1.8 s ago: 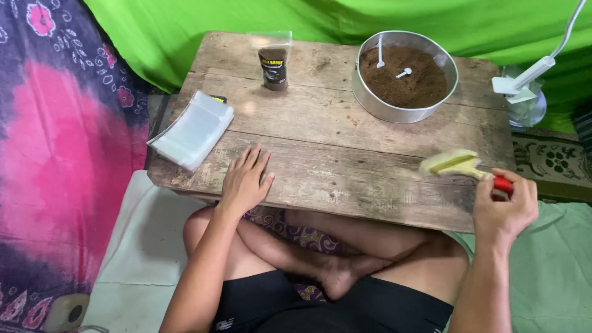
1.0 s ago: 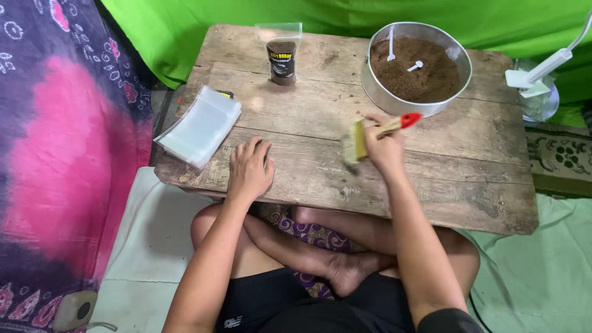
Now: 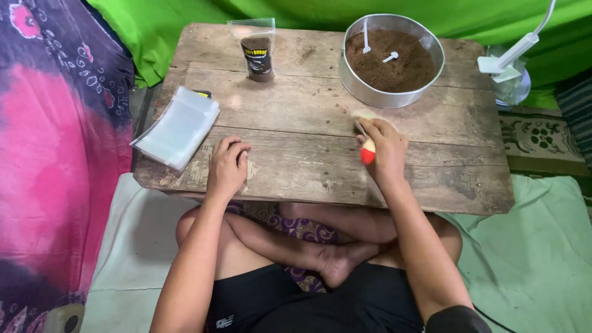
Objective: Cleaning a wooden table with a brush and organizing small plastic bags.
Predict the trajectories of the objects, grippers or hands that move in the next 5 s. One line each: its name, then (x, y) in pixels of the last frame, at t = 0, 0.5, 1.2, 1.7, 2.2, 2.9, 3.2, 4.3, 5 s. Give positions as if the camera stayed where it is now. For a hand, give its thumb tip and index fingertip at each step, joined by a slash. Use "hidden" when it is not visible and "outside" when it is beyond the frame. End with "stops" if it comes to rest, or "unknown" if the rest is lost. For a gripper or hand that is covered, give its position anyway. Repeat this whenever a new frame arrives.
paintbrush with red-tipped handle: (366, 138) (375, 178) (446, 174) (527, 156) (384, 140) (464, 124) (447, 103) (267, 135) (363, 154)
left hand: (246, 154)/(249, 149) (249, 154)/(249, 146) (249, 155)/(249, 148) (247, 157)/(248, 148) (249, 156)/(250, 149) (252, 154)/(248, 149) (252, 154)/(246, 149) (230, 147)/(237, 137) (230, 145)/(246, 146)
right hand: (356, 138)/(358, 121) (361, 186)/(363, 174) (443, 177)/(444, 174) (522, 153)/(529, 148) (373, 146)/(374, 129) (463, 127)/(459, 121) (446, 113)/(440, 100) (275, 140)/(265, 132) (364, 166)/(359, 147)

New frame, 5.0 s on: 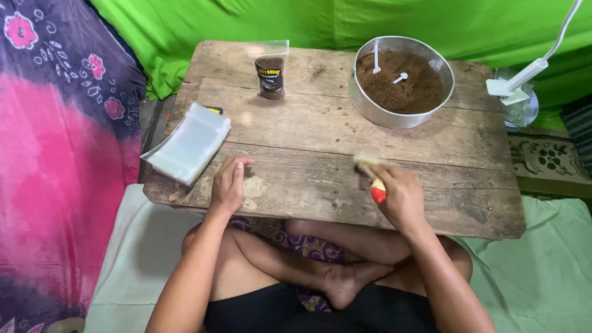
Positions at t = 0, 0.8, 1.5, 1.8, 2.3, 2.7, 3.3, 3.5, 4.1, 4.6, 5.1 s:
paintbrush with red-tipped handle: (372, 175) (471, 174) (472, 174) (473, 175) (451, 147) (404, 110) (378, 50) (364, 45) (363, 39) (469, 67) (479, 79)
round metal pan of brown powder: (402, 81) (402, 81) (402, 88) (372, 127) (280, 153) (280, 148) (276, 149) (277, 148) (276, 151) (278, 149) (271, 151)
left hand: (239, 162)/(254, 163) (279, 168)/(281, 160) (362, 102)/(357, 111) (323, 141)/(321, 146) (215, 171)/(214, 165) (218, 182)/(218, 163) (225, 182)/(211, 162) (228, 179)/(211, 162) (231, 183)/(211, 165) (233, 180)/(212, 161) (229, 183)/(208, 164)
right hand: (372, 187)/(368, 168) (460, 188)/(468, 164) (482, 190)/(470, 164) (481, 191)/(469, 165) (449, 158)/(449, 146) (404, 116)/(409, 105) (369, 54)/(371, 48) (363, 52)/(364, 46) (355, 43)/(354, 33) (471, 73)/(468, 60) (485, 86)/(485, 67)

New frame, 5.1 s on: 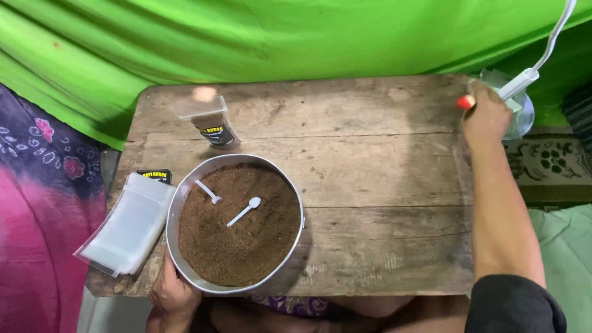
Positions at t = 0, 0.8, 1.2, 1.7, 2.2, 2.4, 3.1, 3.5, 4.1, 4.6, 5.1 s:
paintbrush with red-tipped handle: (469, 99) (432, 79) (329, 130) (332, 175) (395, 144) (348, 232) (463, 146) (341, 251) (391, 242) (369, 289) outside
round metal pan of brown powder: (235, 224) (237, 224) (238, 219) (239, 218) (238, 215) (235, 215) (234, 216) (233, 219) (236, 216) (232, 213) (233, 211)
left hand: (196, 259)/(169, 241) (199, 259)/(169, 239) (198, 254)/(170, 237) (200, 253)/(170, 234) (197, 251)/(171, 232) (191, 251)/(169, 234) (191, 253)/(168, 235) (176, 263)/(170, 242) (182, 257)/(174, 236) (179, 257)/(171, 236) (192, 251)/(172, 231)
right hand: (476, 106)/(473, 85) (431, 88)/(427, 76) (329, 140)/(317, 134) (321, 171)/(313, 172) (392, 145)/(388, 135) (353, 247)/(334, 229) (455, 161)/(453, 145) (353, 254)/(334, 246) (384, 254)/(371, 234) (354, 298)/(347, 286) outside/(338, 325)

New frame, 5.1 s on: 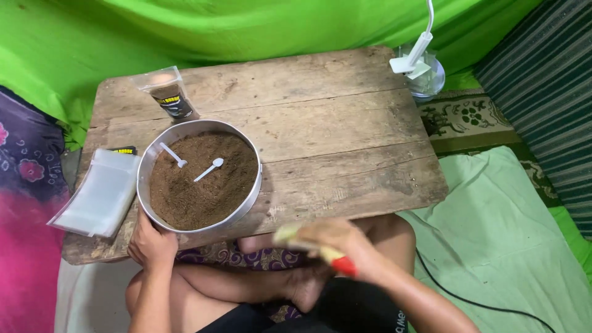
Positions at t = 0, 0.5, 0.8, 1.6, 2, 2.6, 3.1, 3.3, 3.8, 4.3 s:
paintbrush with red-tipped handle: (311, 246) (358, 238) (380, 207) (351, 191) (332, 194) (318, 215) (260, 270) (300, 211) (375, 178) (424, 172)
round metal pan of brown powder: (199, 177) (201, 175) (206, 176) (203, 176) (203, 177) (200, 176) (198, 176) (198, 177) (206, 178) (313, 118)
left hand: (164, 216)/(142, 199) (165, 214)/(144, 196) (170, 213)/(150, 195) (163, 216)/(150, 199) (161, 219)/(149, 202) (163, 216)/(148, 201) (159, 217)/(148, 200) (154, 220)/(148, 200) (171, 211)/(164, 201) (276, 139)/(263, 125)
right hand: (310, 259)/(295, 238) (358, 236)/(350, 217) (374, 208)/(366, 189) (355, 188)/(343, 179) (325, 191)/(321, 187) (314, 220)/(305, 208) (266, 276)/(253, 266) (295, 213)/(291, 202) (377, 186)/(364, 176) (422, 182)/(415, 164)

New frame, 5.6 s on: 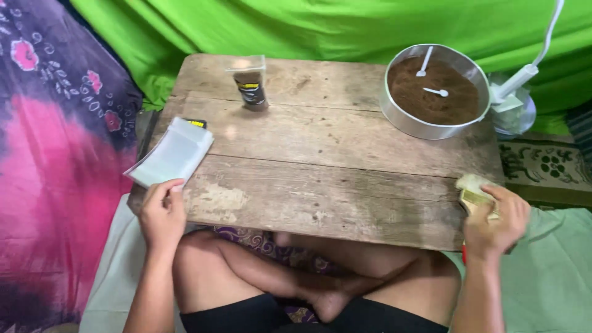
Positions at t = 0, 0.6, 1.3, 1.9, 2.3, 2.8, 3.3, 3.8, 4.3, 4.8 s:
filled pouch with black label: (250, 84) (250, 84) (261, 72) (378, 62) stops
stack of clear plastic bags: (172, 154) (195, 154) (197, 153) (191, 154) (189, 156) (189, 152) (176, 161) (157, 173) (246, 168) (401, 168)
black and yellow labels: (196, 123) (196, 123) (196, 123) (196, 123) (196, 123) (196, 123) (196, 123) (196, 138) (334, 145) (453, 159)
left hand: (176, 192)/(182, 183) (177, 159)/(165, 148) (183, 156)/(164, 147) (179, 158)/(162, 150) (176, 161)/(159, 157) (177, 154)/(165, 154) (168, 159)/(162, 154) (149, 170)/(143, 164) (243, 167)/(239, 156) (398, 168)/(389, 155)
right hand: (489, 207)/(484, 188) (208, 137)/(219, 124) (272, 60)/(273, 59) (397, 51)/(399, 49) (387, 63)/(395, 49) (202, 166)/(204, 160) (227, 150)/(221, 143) (203, 139)/(207, 122) (347, 142)/(346, 132) (486, 159)/(497, 145)

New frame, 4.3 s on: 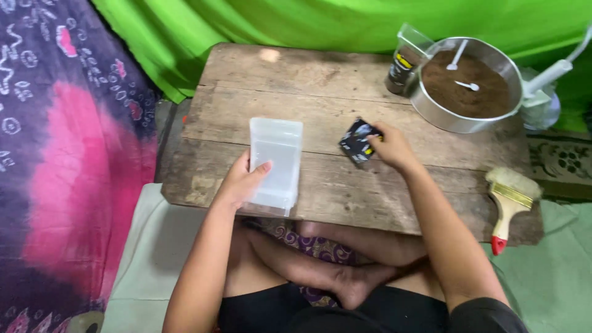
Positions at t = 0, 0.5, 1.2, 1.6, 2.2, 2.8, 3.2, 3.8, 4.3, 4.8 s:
paintbrush with red-tipped handle: (509, 202) (509, 202) (512, 200) (420, 229) (303, 185) (254, 168) (189, 156) (172, 123) (337, 133) (204, 68)
stack of clear plastic bags: (274, 164) (425, 164) (439, 163) stops
black and yellow labels: (360, 142) (480, 155) (480, 155) hidden hidden hidden hidden hidden hidden hidden
left hand: (272, 163)/(266, 152) (424, 164)/(411, 152) (335, 152)/(335, 146) (185, 173)/(173, 160) (287, 205)/(288, 170) (262, 169)/(252, 168) (199, 155)/(188, 151) (180, 124)/(171, 118) (340, 134)/(338, 129) (212, 66)/(207, 63)
right hand: (370, 139)/(369, 129) (509, 155)/(519, 142) (514, 222)/(500, 208) (413, 233)/(418, 228) (302, 186)/(302, 174) (378, 205)/(376, 200) (380, 204)/(378, 200) (380, 204)/(377, 200) (381, 206)/(377, 195) (383, 207)/(380, 197)

